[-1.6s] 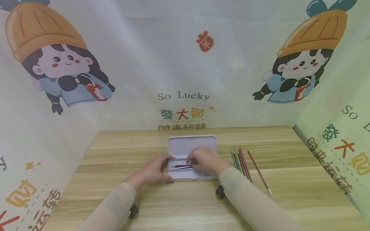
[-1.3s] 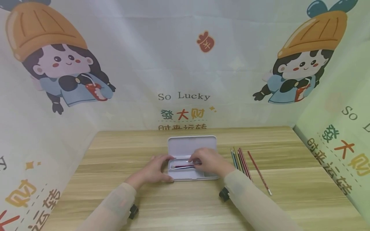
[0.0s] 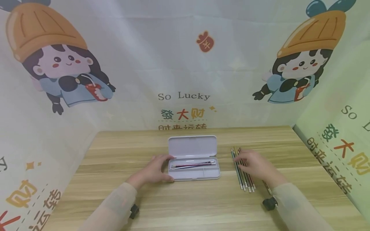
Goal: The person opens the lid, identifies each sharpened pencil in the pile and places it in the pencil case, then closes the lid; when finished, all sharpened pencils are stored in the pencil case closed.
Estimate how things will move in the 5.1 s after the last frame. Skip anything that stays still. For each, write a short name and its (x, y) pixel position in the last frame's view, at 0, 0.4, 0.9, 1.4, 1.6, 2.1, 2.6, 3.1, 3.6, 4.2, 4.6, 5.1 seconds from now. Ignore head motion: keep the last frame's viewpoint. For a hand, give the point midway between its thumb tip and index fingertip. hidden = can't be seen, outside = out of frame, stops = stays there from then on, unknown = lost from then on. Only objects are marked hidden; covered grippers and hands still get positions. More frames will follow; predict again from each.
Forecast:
dark blue pencil: (244, 172) (244, 172) (244, 172) (244, 171) (244, 171) (245, 171) (245, 171) (245, 170) (242, 167) (227, 167) (217, 165) (200, 164)
right hand: (228, 160) (233, 161) (232, 161) (231, 160) (231, 159) (231, 160) (232, 160) (232, 160) (230, 159) (216, 162) (205, 161) (191, 160)

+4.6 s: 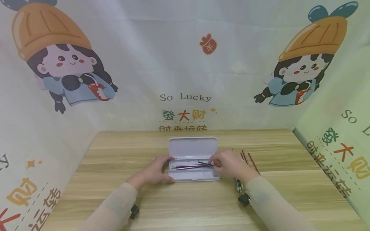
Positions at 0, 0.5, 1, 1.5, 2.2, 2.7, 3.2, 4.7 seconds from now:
dark blue pencil: (217, 166) (201, 164) (193, 166) stops
dark green striped pencil: (239, 182) (239, 182) (239, 182) (239, 182) (239, 182) (239, 182) (239, 182) (242, 172)
right hand: (205, 162) (191, 161) (187, 162) (185, 162) (201, 158) (218, 158) (226, 162) (228, 163)

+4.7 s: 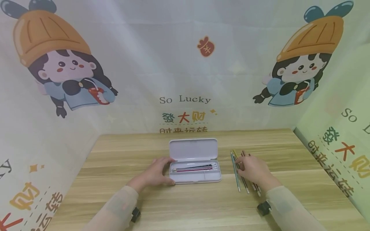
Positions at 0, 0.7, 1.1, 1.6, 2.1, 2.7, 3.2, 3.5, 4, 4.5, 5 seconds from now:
dark green striped pencil: (241, 173) (241, 172) (241, 170) (235, 170) (229, 169) (216, 167) (199, 166) (194, 166) stops
right hand: (229, 164) (230, 165) (229, 164) (224, 164) (220, 165) (207, 164) (192, 163) (187, 162) (188, 162) (203, 162) (217, 162)

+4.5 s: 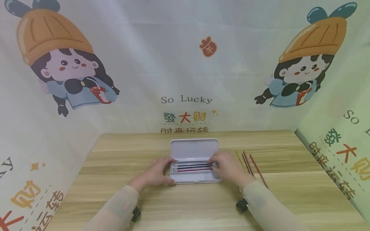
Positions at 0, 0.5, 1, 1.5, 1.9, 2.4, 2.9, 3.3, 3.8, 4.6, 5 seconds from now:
light teal pencil: (236, 178) (236, 178) (237, 172) (239, 171) (240, 171) (240, 170) (239, 169) (228, 169) (212, 167) (195, 166) (195, 166)
right hand: (204, 162) (218, 163) (225, 164) (227, 164) (228, 165) (229, 163) (226, 163) (215, 164) (202, 164) (189, 163) (189, 162)

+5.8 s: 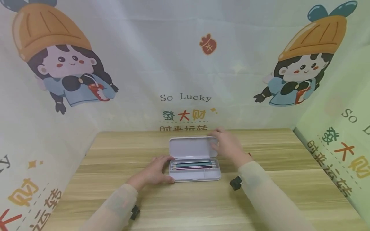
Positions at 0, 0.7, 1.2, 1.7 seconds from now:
white hinged pencil case: (194, 159) (194, 160) (194, 165) (194, 169)
right hand: (203, 138) (206, 141) (208, 149) (210, 162)

